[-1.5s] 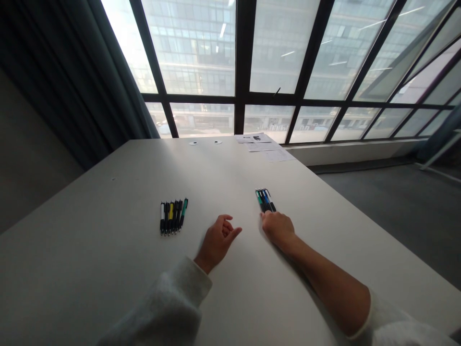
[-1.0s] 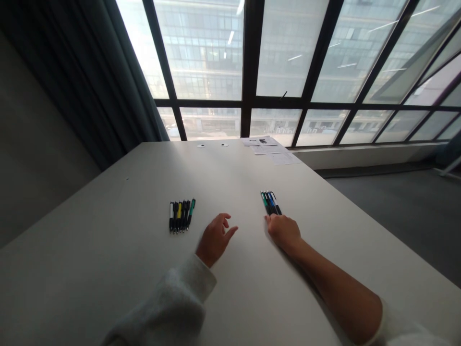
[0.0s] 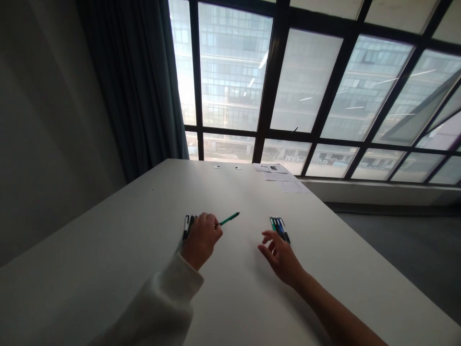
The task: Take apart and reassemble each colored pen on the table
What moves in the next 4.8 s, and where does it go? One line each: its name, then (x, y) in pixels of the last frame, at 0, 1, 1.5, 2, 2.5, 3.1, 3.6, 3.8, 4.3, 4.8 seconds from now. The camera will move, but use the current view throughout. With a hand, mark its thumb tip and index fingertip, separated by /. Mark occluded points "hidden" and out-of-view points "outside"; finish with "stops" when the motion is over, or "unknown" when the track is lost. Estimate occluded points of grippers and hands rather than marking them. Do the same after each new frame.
green pen with black grip: (224, 222) (256, 219) (260, 224) (261, 226) (261, 229) (260, 231) (258, 234) (257, 235) (230, 230) (261, 257)
silver pen tip cone: hidden hidden (213, 224) (212, 227) hidden hidden hidden hidden (190, 196) (265, 254)
left hand: (218, 225)/(216, 227) (211, 219)/(210, 212) (211, 221)/(215, 220) (208, 221)/(214, 236) (207, 218)/(209, 248) (204, 216)/(202, 257) (203, 218)/(196, 266) (203, 219)/(194, 269) (204, 206)/(210, 210) (262, 260)/(262, 265)
right hand: (260, 243)/(262, 235) (303, 231)/(303, 223) (310, 231)/(306, 224) (311, 232)/(306, 229) (310, 231)/(303, 243) (307, 231)/(301, 250) (304, 230)/(303, 260) (302, 230)/(304, 262) (260, 266)/(265, 284) (269, 252)/(281, 273)

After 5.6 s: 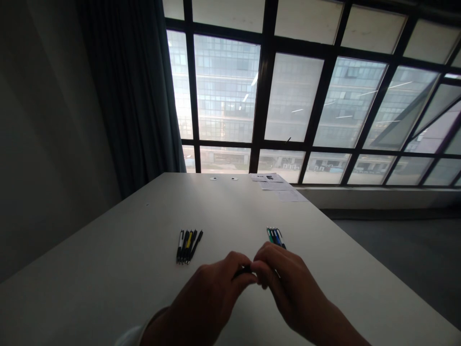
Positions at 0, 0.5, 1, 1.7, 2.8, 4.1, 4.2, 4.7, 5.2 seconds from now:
green pen with black grip: (243, 270) (238, 269) (239, 273) (237, 274) (239, 269) (235, 260) (238, 264) (245, 320) (244, 326)
silver pen tip cone: (254, 264) (254, 260) (254, 263) hidden (257, 258) hidden hidden hidden (275, 280)
left hand: (251, 274)/(252, 277) (247, 270)/(244, 272) (248, 273)/(243, 278) (249, 276)/(245, 273) (248, 275)/(253, 265) (249, 255)/(247, 260) (253, 260)/(250, 268) (269, 273)/(265, 290) (263, 280)/(261, 289)
right hand: (256, 266)/(259, 283) (255, 267)/(254, 269) (253, 265)/(257, 272) (257, 267)/(254, 266) (259, 266)/(256, 262) (273, 278)/(269, 271) (270, 273)/(267, 269) (270, 280)/(269, 281) (286, 283)/(290, 286)

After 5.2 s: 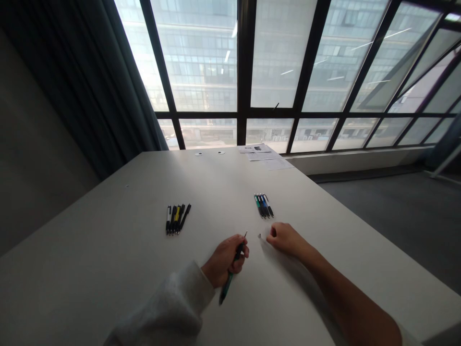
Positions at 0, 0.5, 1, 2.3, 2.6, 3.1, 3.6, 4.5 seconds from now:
green pen with black grip: (231, 273) (232, 273) (233, 277) (235, 261) (237, 261) (237, 257) (229, 266) (230, 263)
thin ink refill: (246, 235) (246, 234) (249, 233) hidden hidden (256, 252) stops
left hand: (247, 237)/(246, 244) (247, 238)/(245, 242) (250, 236)/(247, 244) (240, 237)/(242, 229) (241, 237)/(242, 230) (240, 236)/(238, 230) (238, 242)/(237, 243) (217, 223)/(215, 230)
right hand: (270, 236)/(273, 239) (270, 239)/(273, 243) (248, 237)/(251, 243) (254, 244)/(255, 249) (252, 242)/(255, 247) (265, 223)/(269, 234) (266, 225)/(271, 235) (269, 228)/(273, 236)

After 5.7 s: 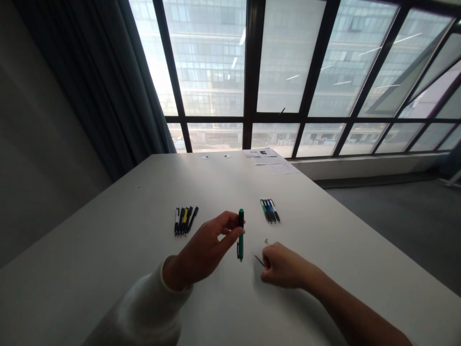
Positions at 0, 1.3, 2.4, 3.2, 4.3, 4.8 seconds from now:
green pen with black grip: (241, 235) (250, 241) (249, 242) (246, 235) (255, 250) (256, 250)
thin ink refill: (261, 261) (266, 226) hidden (245, 213) hidden hidden
small metal pen spring: (276, 249) (276, 249) (276, 249) hidden (268, 224) (267, 224)
left hand: (241, 229)/(244, 227) (253, 247)/(260, 244) (252, 248)/(257, 244) (248, 234)/(251, 227) (258, 251)/(261, 246) (257, 252)/(262, 247)
right hand: (269, 271)/(273, 273) (267, 237)/(267, 236) (263, 230)/(264, 235) (275, 249)/(282, 246) (270, 223)/(269, 221) (270, 226)/(268, 223)

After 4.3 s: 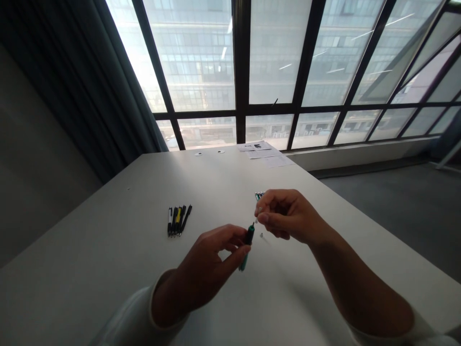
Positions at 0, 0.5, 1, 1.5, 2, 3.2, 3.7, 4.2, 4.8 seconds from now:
green pen with black grip: (246, 248) (247, 247) (245, 248) (245, 246) (240, 242) (241, 237) (241, 237) (239, 238) (236, 237)
silver pen tip cone: (261, 235) (261, 235) (261, 235) (261, 235) hidden (251, 216) (252, 216) (253, 225) hidden
left hand: (248, 248)/(252, 243) (248, 250)/(253, 244) (248, 248)/(252, 245) (247, 245)/(251, 240) (244, 239)/(246, 237) (243, 242)/(246, 241) (243, 243)/(246, 241) (242, 243)/(245, 239) (240, 240)/(243, 236)
right hand: (259, 219)/(258, 217) (258, 222)/(257, 219) (255, 230)/(252, 227) (256, 227)/(254, 224) (263, 238)/(259, 236) (255, 219)/(246, 217) (253, 222)/(244, 220) (250, 231)/(251, 228) (246, 221)/(262, 235)

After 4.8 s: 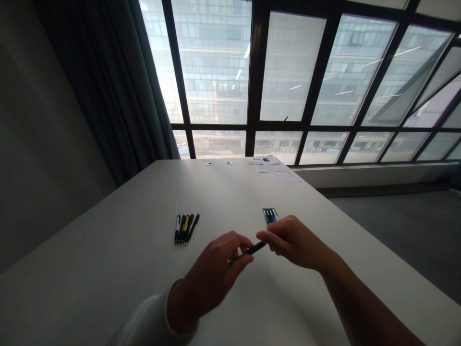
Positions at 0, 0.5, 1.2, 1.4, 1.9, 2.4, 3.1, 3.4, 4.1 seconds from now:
green pen with black grip: (246, 253) (240, 248) (224, 240) (224, 241) (221, 236) (228, 241) (258, 223) (261, 222) (263, 221)
left hand: (250, 256)/(253, 252) (245, 250)/(248, 249) (228, 232)/(216, 196) (230, 235)/(222, 204) (229, 230)/(216, 196) (236, 231)/(220, 206) (238, 246)/(235, 240) (238, 247)/(236, 241) (239, 247)/(236, 244)
right hand: (258, 237)/(272, 253) (252, 235)/(274, 253) (223, 285)/(228, 300) (224, 281)/(226, 299) (223, 271)/(228, 284) (230, 261)/(235, 266) (260, 232)/(263, 237) (261, 231)/(264, 237) (264, 230)/(266, 237)

